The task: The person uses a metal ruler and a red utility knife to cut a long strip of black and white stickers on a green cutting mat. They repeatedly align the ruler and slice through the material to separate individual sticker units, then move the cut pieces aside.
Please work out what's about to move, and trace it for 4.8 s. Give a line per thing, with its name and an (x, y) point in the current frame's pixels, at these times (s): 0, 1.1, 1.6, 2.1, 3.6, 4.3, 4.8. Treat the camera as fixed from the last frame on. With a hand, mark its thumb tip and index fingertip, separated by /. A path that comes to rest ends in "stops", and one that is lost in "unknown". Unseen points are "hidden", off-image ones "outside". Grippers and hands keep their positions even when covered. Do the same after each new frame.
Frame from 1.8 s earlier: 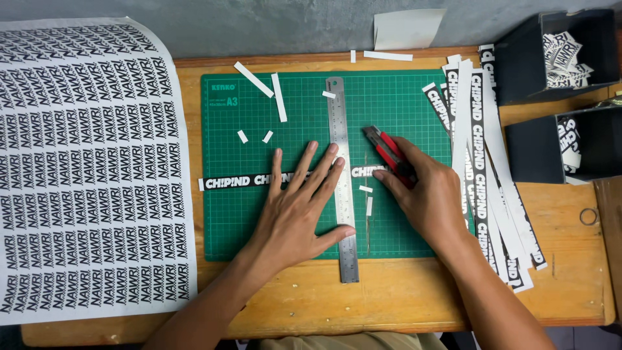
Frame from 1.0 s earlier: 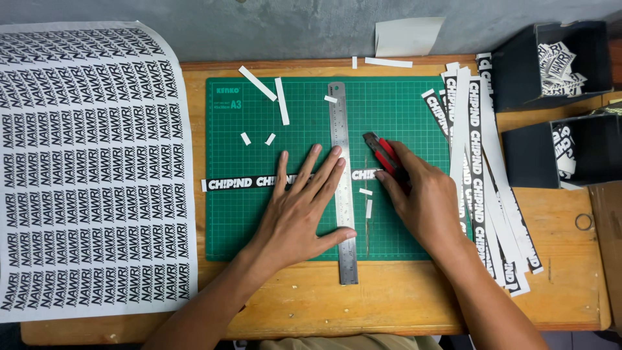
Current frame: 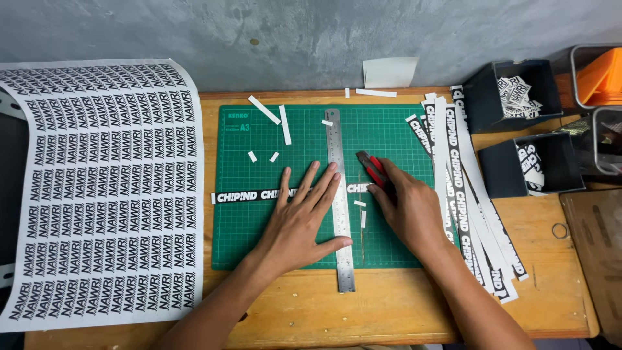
red utility knife: (375, 173) (393, 165) (389, 166) (389, 166) (394, 161) (404, 158) (404, 158)
left hand: (355, 243)/(340, 176) (355, 244)/(340, 175) (355, 243)/(340, 176) (354, 243)/(341, 175) (353, 242)/(340, 175) (354, 242)/(340, 182) (354, 242)/(339, 193)
right hand: (373, 189)/(380, 161) (387, 180)/(397, 152) (381, 183)/(393, 153) (382, 183)/(393, 152) (383, 177)/(396, 149) (396, 169)/(409, 147) (395, 170)/(409, 146)

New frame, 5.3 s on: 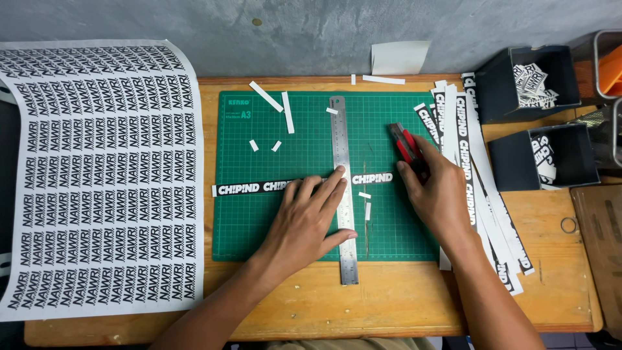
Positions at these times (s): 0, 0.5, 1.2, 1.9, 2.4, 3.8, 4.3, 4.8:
red utility knife: (408, 150) (386, 176) (351, 197) (362, 196) (367, 219) (373, 169) (367, 178) (367, 171)
left hand: (356, 235)/(344, 183) (354, 233)/(343, 183) (345, 235)/(339, 195) stops
right hand: (401, 165)/(414, 136) (385, 195)/(390, 158) (358, 233)/(357, 183) (366, 223)/(364, 178) (367, 247)/(366, 199) (379, 187)/(378, 165) (376, 193)/(371, 172) (378, 187)/(374, 166)

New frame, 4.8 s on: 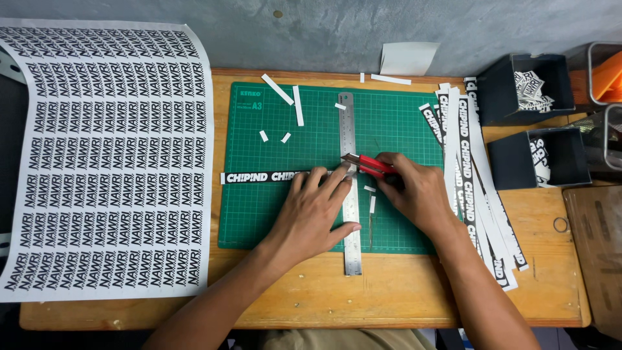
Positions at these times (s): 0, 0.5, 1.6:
red utility knife: (372, 166) (377, 161) (424, 161)
left hand: (355, 226)/(348, 183) (356, 227)/(348, 182) (347, 187)/(350, 187)
right hand: (381, 182)/(380, 161) (385, 175)/(385, 158) (400, 178)/(416, 171)

